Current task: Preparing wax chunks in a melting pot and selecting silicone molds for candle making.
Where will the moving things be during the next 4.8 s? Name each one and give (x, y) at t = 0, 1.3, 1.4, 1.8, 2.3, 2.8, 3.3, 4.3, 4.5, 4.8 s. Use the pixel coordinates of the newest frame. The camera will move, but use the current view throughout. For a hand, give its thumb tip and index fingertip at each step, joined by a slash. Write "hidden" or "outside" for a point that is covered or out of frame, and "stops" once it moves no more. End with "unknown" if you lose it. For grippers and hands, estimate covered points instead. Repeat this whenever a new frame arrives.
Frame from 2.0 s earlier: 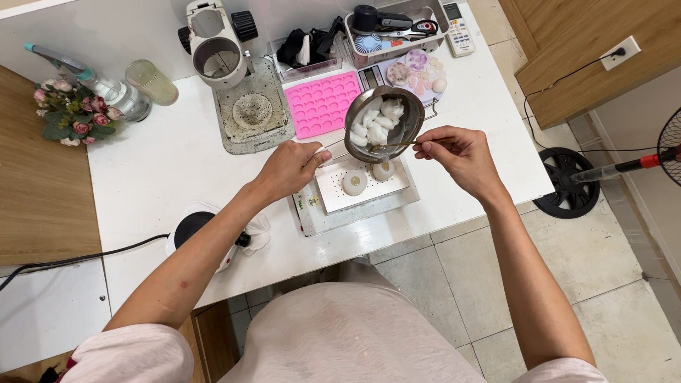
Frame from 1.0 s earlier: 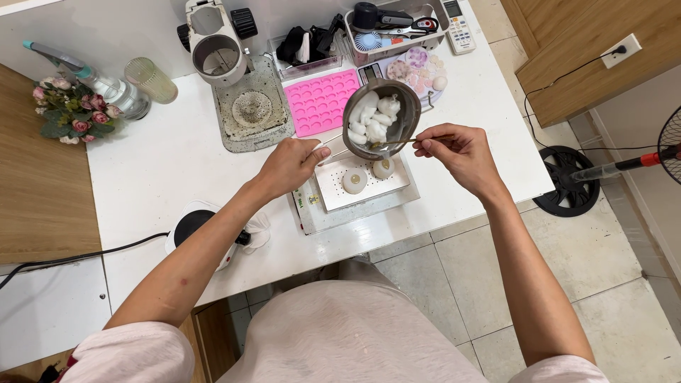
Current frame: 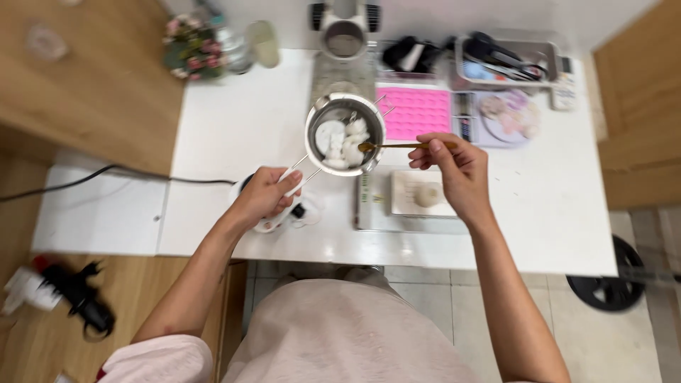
steel melting pot with white handle: (345, 135) (254, 191) (255, 192) (252, 192) (256, 196) stops
gold spoon: (396, 146) (295, 179) (295, 179) (295, 179) (288, 188) (307, 185) (281, 185) (270, 184) (267, 184) (264, 185)
left hand: (300, 171)/(297, 195) (227, 227)/(218, 243) (227, 228)/(217, 240) (232, 238)/(210, 227) stops
right hand: (432, 142)/(417, 139) (318, 199)/(323, 189) (317, 212)/(325, 204) (316, 212)/(316, 211) (288, 179)/(288, 183) (319, 173)/(312, 181) (288, 173)/(283, 180) (268, 180)/(271, 180) (262, 178)/(265, 179) (255, 181)/(258, 181)

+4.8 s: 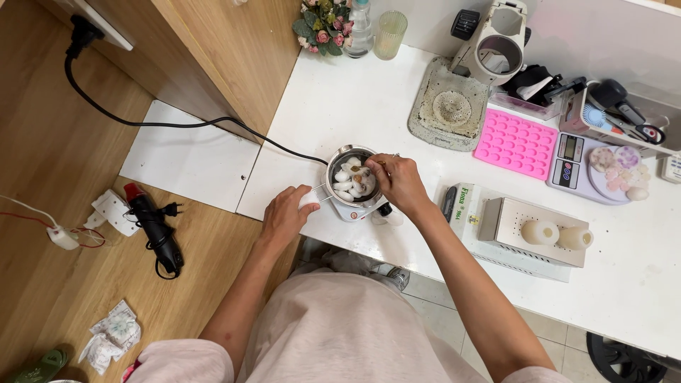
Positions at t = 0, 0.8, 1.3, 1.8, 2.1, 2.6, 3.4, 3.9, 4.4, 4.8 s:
gold spoon: (369, 169) (370, 170) (372, 169) (376, 160) (369, 180) (365, 180) (373, 181) (371, 183) (368, 177) (378, 175)
right hand: (369, 163)/(369, 163) (370, 163)/(370, 164) (369, 162)/(368, 165) (380, 149)/(379, 154) (368, 176)/(367, 176) (364, 175)/(364, 176) (370, 177)/(370, 177) (370, 176)/(369, 174) (367, 169)/(364, 173) (378, 167)/(374, 175)

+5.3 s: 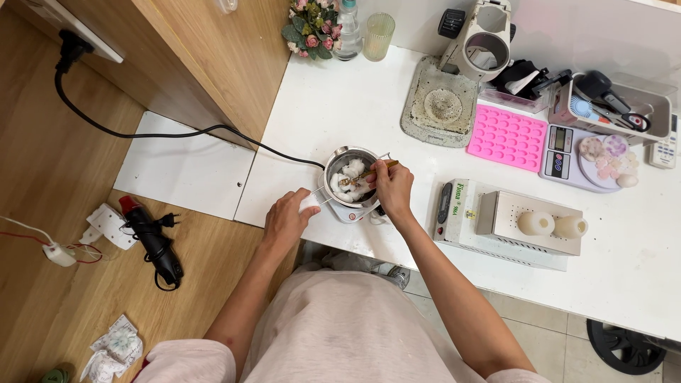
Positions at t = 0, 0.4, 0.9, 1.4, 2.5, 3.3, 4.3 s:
gold spoon: (368, 173) (370, 171) (354, 174) (354, 181) (360, 178) (372, 177) (366, 179)
right hand: (379, 159)/(371, 171) (373, 158)/(367, 169) (351, 169)/(351, 175) (353, 176)/(353, 177) (357, 173)/(356, 174) (378, 167)/(371, 174) (375, 168)/(381, 170)

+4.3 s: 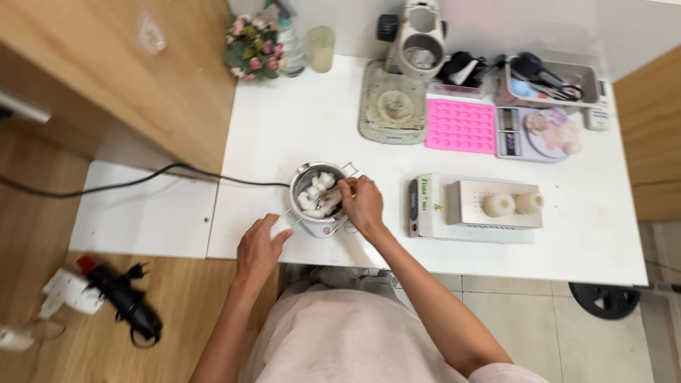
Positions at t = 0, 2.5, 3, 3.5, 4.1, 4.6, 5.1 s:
steel melting pot with white handle: (320, 193) (331, 178) stops
gold spoon: (337, 194) (357, 172) stops
black strap bundle with white piece: (461, 70) (466, 55) (461, 59) (467, 55) (501, 31) (515, 24) (484, 50)
left hand: (291, 232)/(278, 219) (295, 284)/(277, 277) (292, 287)/(273, 280) unknown
right hand: (340, 182)/(348, 183) (468, 80)/(458, 83) (459, 81)/(458, 81) (475, 66)/(463, 64) (534, 5)/outside outside (514, 46)/(509, 22)

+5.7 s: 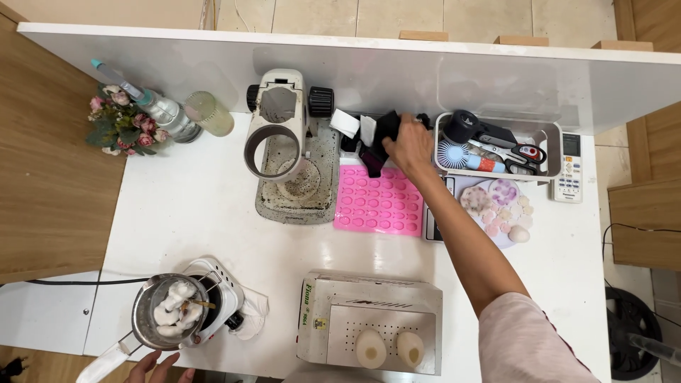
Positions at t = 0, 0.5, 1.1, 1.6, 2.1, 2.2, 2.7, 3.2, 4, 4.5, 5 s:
steel melting pot with white handle: (170, 311) (170, 311) (170, 311) (170, 311) (170, 311) (170, 311) (170, 311) (202, 311) (194, 315) stops
black strap bundle with white piece: (369, 138) (356, 148) (372, 155) stops
black plastic mount arm: (422, 121) (411, 124) (401, 127) (394, 119) (407, 117) (413, 115) (407, 142) stops
metal tweezers: hidden hidden hidden hidden hidden hidden (437, 176) (211, 349) (185, 340) (172, 342) (186, 331)
left hand: (192, 364)/(173, 353) (194, 361)/(174, 351) (194, 363)/(177, 350) (201, 353)/(184, 341) (199, 367)/(183, 354) (202, 367)/(187, 352) (162, 370)/(150, 353) (129, 371)/(124, 352) (121, 375)/(128, 365) (118, 372)/(123, 373) (119, 372)/(124, 375)
right hand: (389, 139)/(401, 119) (385, 133)/(379, 127) (427, 146)/(410, 131) (406, 137)/(407, 119) (412, 135)/(421, 125) (422, 136)/(427, 125) (452, 183)/(440, 177) (217, 359)/(223, 348) (189, 345)/(194, 338) (180, 347)/(183, 348) (193, 331)/(194, 327)

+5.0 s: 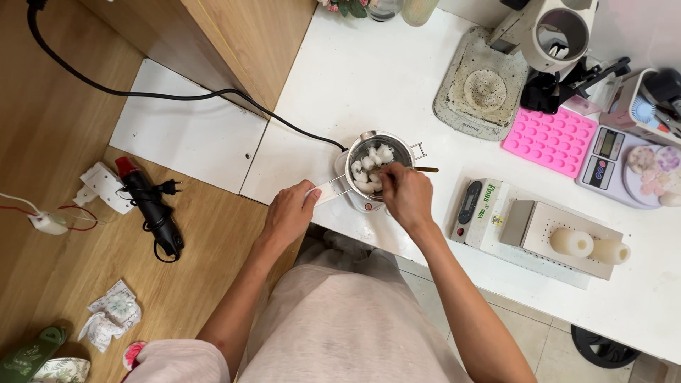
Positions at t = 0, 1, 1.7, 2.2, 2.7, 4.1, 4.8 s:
right hand: (385, 176)/(383, 175) (381, 162)/(382, 159) (385, 154)/(384, 155) (389, 156)/(387, 154) (383, 169)/(382, 165) (387, 169)/(389, 172) (388, 174)/(383, 164)

